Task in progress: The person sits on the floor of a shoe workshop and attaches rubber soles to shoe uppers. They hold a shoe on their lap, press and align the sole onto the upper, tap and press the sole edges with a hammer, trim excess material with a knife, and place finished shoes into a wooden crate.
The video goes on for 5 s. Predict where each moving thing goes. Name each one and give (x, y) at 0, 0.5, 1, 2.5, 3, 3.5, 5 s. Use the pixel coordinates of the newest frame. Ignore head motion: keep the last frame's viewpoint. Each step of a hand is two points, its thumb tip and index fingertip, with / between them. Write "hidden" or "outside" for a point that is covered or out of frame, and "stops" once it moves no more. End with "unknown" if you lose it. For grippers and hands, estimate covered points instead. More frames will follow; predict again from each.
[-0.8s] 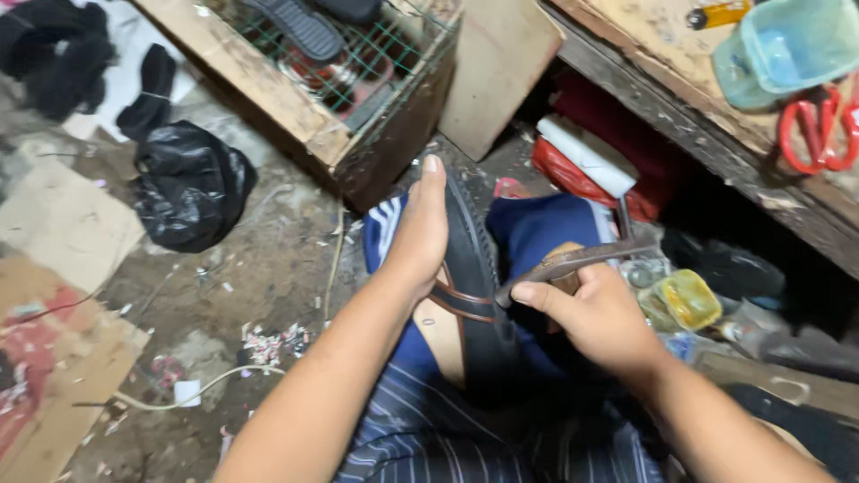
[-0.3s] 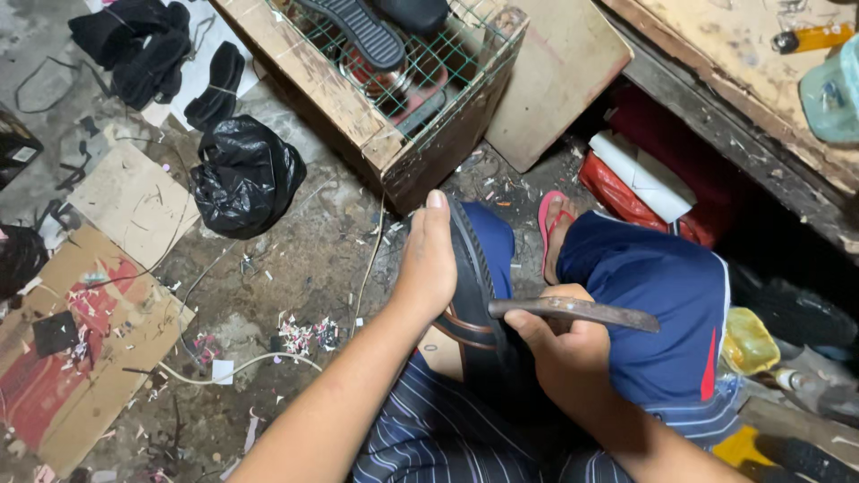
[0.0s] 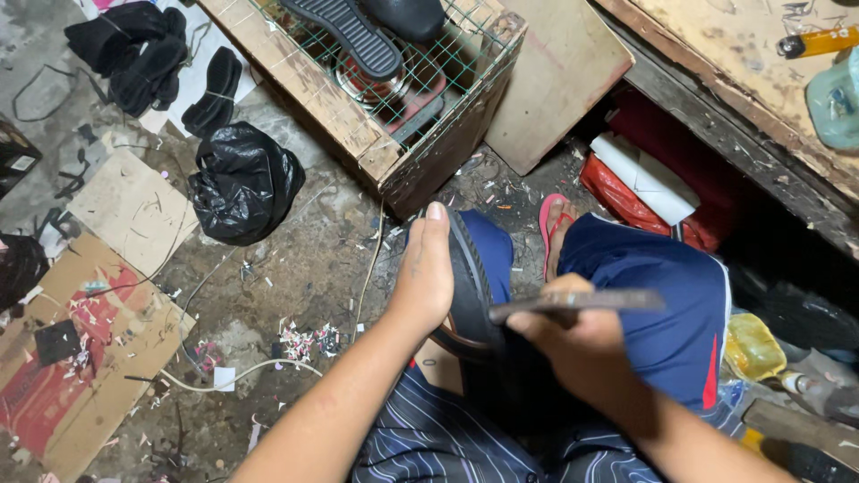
black strapped shoe on a wooden last: (467, 315) (484, 328) (484, 322) (522, 303) (526, 322) (507, 350) (449, 269)
cobbler's hammer with wooden handle: (570, 309) (574, 265) (621, 313) (633, 238) (779, 342) (614, 372) (587, 322)
left hand: (435, 212)/(451, 233) (463, 215)/(457, 236) (464, 215)/(470, 244) (556, 349)/(504, 247) (546, 362)/(533, 264) (526, 380)/(466, 299) (460, 290)/(467, 247)
right hand: (515, 318)/(531, 311) (517, 281)/(538, 282) (567, 317)/(578, 322) (603, 249)/(598, 252) (635, 339)/(649, 341) (522, 413)/(574, 342) (523, 319)/(548, 335)

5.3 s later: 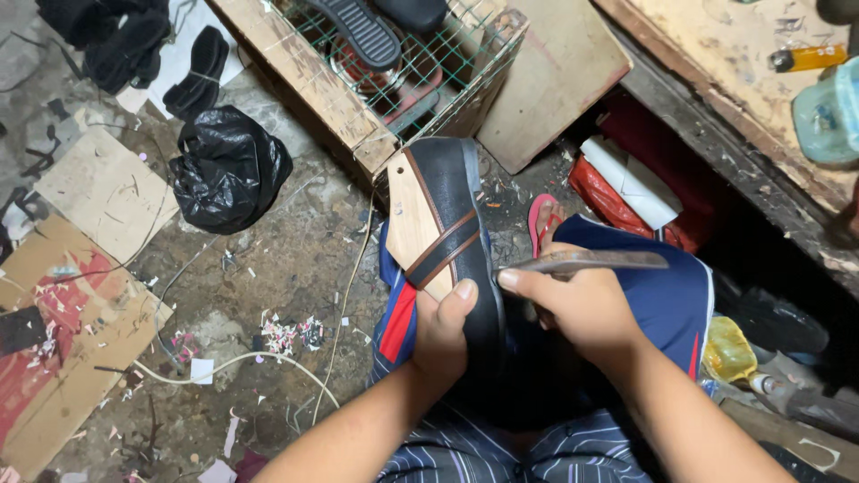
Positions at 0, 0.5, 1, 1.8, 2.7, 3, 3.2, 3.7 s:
black strapped shoe on a wooden last: (454, 262) (505, 244) (550, 270) stops
cobbler's hammer with wooden handle: (574, 267) (610, 346) (670, 326) (633, 306) (597, 359) (835, 380) (566, 313) (597, 290)
left hand: (465, 291)/(470, 240) (515, 323)/(519, 250) (495, 236)/(484, 213) (488, 254)/(470, 216) (483, 254)/(462, 228) stops
right hand: (510, 278)/(526, 288) (560, 380)/(565, 308) (641, 334)/(668, 310) (567, 310)/(590, 307) (563, 376)/(567, 346) (587, 364)/(591, 333) (568, 356)/(586, 328) (603, 359)/(615, 337)

